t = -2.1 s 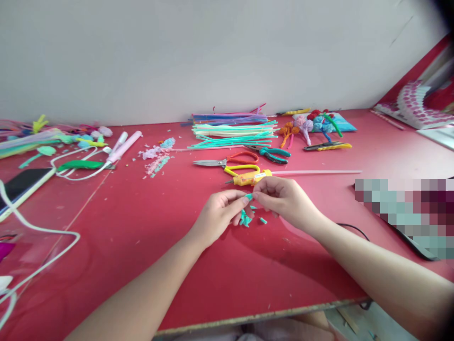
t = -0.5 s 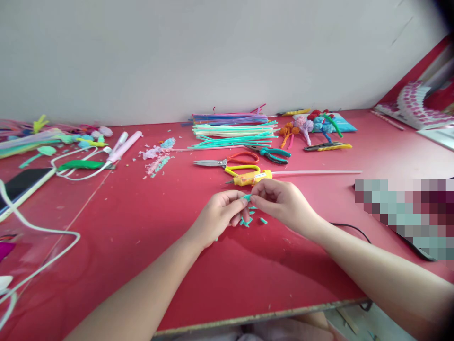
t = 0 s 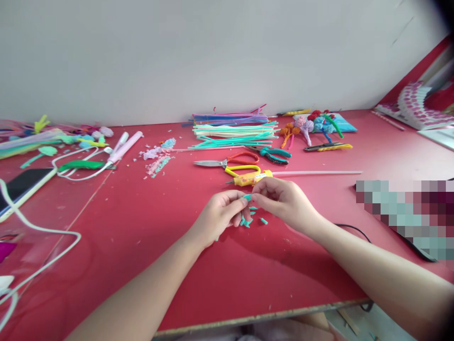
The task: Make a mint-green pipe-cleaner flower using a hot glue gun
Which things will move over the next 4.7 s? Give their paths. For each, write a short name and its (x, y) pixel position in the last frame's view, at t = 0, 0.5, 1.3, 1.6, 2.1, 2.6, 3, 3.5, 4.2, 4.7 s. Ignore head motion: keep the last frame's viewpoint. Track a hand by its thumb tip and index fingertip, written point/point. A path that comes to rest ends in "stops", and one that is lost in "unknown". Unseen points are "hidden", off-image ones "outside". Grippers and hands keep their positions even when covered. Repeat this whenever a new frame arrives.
mint-green pipe-cleaner flower with stem: (248, 198) (246, 196) (228, 192) (226, 198) (228, 181) (223, 176) stops
yellow hot glue gun: (257, 177) (257, 177) (265, 160) (271, 167) (276, 162) (268, 177) stops
long translucent glue stick: (318, 173) (318, 173) (313, 156) (318, 161) (333, 166) (328, 179) stops
left hand: (249, 200)/(251, 210) (248, 197)/(248, 206) (232, 182)/(237, 188) (234, 186)/(235, 190) (231, 182)/(231, 183) (221, 177)/(229, 183) stops
right hand: (254, 198)/(256, 200) (258, 187)/(264, 193) (268, 176)/(269, 173) (270, 185)/(267, 189) (269, 180)/(267, 180) (265, 185)/(266, 200) (262, 183)/(274, 202) stops

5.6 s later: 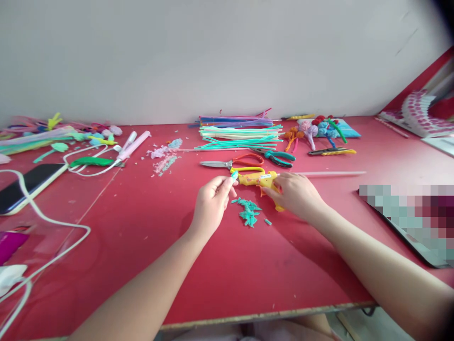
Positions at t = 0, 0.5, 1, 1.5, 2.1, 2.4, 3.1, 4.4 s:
mint-green pipe-cleaner flower with stem: (234, 177) (235, 178) (243, 199) (242, 199) (241, 199) (243, 199) (237, 196) (253, 195)
small mint-green pipe-cleaner petal: (268, 222) (265, 221) (258, 190) (254, 200) (257, 192) (255, 195) hidden hidden
left hand: (233, 178)/(237, 188) (234, 180)/(238, 188) (249, 189)/(257, 199) (248, 189)/(251, 200) (248, 188)/(255, 196) (250, 191)/(254, 200) (244, 188)/(248, 193) (252, 196)/(252, 205)
right hand: (267, 186)/(279, 192) (271, 224)/(269, 225) (258, 193)/(261, 196) (259, 199)/(253, 198) (262, 194)/(256, 197) (254, 197)/(259, 201) (267, 186)/(264, 188) (263, 194)/(265, 199)

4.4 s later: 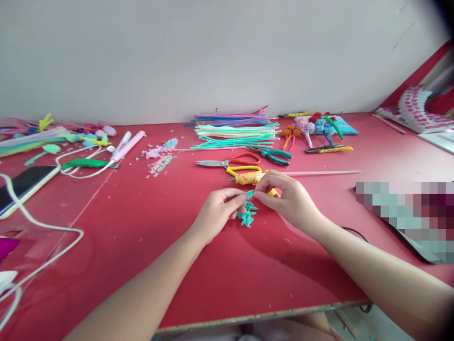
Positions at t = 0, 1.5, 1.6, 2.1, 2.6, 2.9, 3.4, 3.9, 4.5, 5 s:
mint-green pipe-cleaner flower with stem: (248, 195) (246, 195) (245, 195) (246, 194) (249, 195) (249, 195) (244, 190) (227, 196) (223, 189) (226, 175)
yellow hot glue gun: (255, 178) (255, 178) (255, 178) (255, 178) (255, 178) (255, 178) (255, 178) (261, 180) (285, 163) (273, 179)
long translucent glue stick: (317, 172) (317, 172) (317, 172) (317, 172) (317, 172) (317, 172) (317, 172) (317, 173) (342, 171) (332, 183)
left hand: (248, 196)/(248, 205) (245, 199)/(246, 198) (245, 199)/(246, 197) (247, 198)/(249, 200) (251, 199)/(251, 203) (251, 200)/(252, 202) (242, 193)/(246, 197) (231, 186)/(236, 192) (226, 180)/(233, 185) (228, 176)/(234, 183)
right hand: (258, 194)/(261, 199) (257, 196)/(260, 200) (259, 196)/(261, 200) (257, 195)/(260, 199) (260, 195)/(260, 200) (261, 194)/(261, 199) (262, 186)/(264, 192) (261, 187)/(275, 193) (269, 184)/(268, 185) (267, 182)/(267, 202)

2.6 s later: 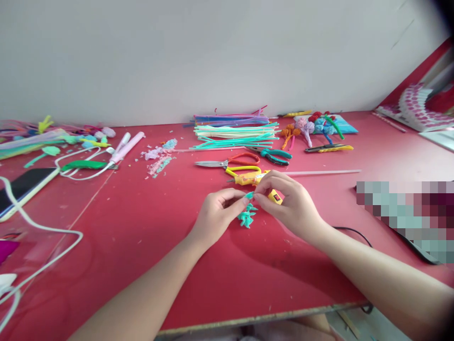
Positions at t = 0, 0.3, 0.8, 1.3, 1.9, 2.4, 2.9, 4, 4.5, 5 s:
mint-green pipe-cleaner flower with stem: (248, 196) (248, 196) (243, 190) (226, 197) (222, 190) (225, 176) (227, 177) (227, 176) (220, 174) (251, 201)
yellow hot glue gun: (255, 178) (255, 178) (255, 178) (261, 180) (285, 163) (273, 179) (272, 180) (271, 180) (275, 177) (265, 180)
long translucent glue stick: (317, 172) (317, 172) (317, 172) (316, 173) (341, 171) (331, 184) (330, 184) (329, 182) (332, 186) (333, 187)
left hand: (250, 200)/(251, 204) (250, 201)/(251, 202) (242, 194)/(245, 198) (230, 187)/(235, 193) (225, 181)/(232, 186) (227, 177)/(233, 184) (228, 179)/(233, 188) (228, 179)/(233, 188) (225, 177)/(228, 185) (261, 209)/(278, 209)
right hand: (259, 196)/(260, 201) (261, 195)/(260, 200) (261, 186)/(263, 193) (261, 187)/(275, 193) (268, 184)/(267, 186) (266, 183)/(266, 203) (264, 183)/(278, 204) (263, 183)/(279, 207) (267, 180)/(266, 197) (276, 171)/(251, 187)

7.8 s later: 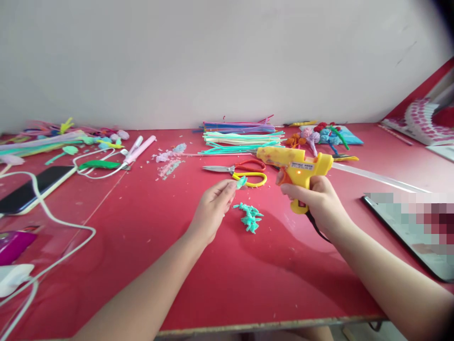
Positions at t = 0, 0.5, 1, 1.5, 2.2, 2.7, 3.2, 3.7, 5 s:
mint-green pipe-cleaner flower with stem: (240, 184) (234, 180) (234, 182) (235, 181) (235, 181) (235, 181) (234, 182) (233, 182) (247, 195)
yellow hot glue gun: (298, 166) (281, 183) (281, 188) (281, 187) (280, 187) (280, 187) (280, 187) (276, 191) (263, 187)
long translucent glue stick: (372, 176) (339, 188) (338, 190) (337, 189) (337, 189) (337, 189) (338, 189) (365, 226) (320, 178)
left hand: (238, 183)/(234, 200) (233, 182)/(231, 193) (235, 186)/(232, 194) (236, 186)/(233, 194) (236, 186)/(232, 195) (236, 186)/(233, 195) (236, 187)/(233, 195) (235, 186)/(231, 194) (249, 197)/(251, 200)
right hand: (281, 186)/(284, 183) (273, 188)/(271, 206) (271, 189)/(275, 210) (271, 189)/(277, 210) (270, 187)/(278, 210) (270, 188)/(280, 211) (269, 188)/(280, 211) (266, 197)/(274, 207) (263, 207)/(262, 211)

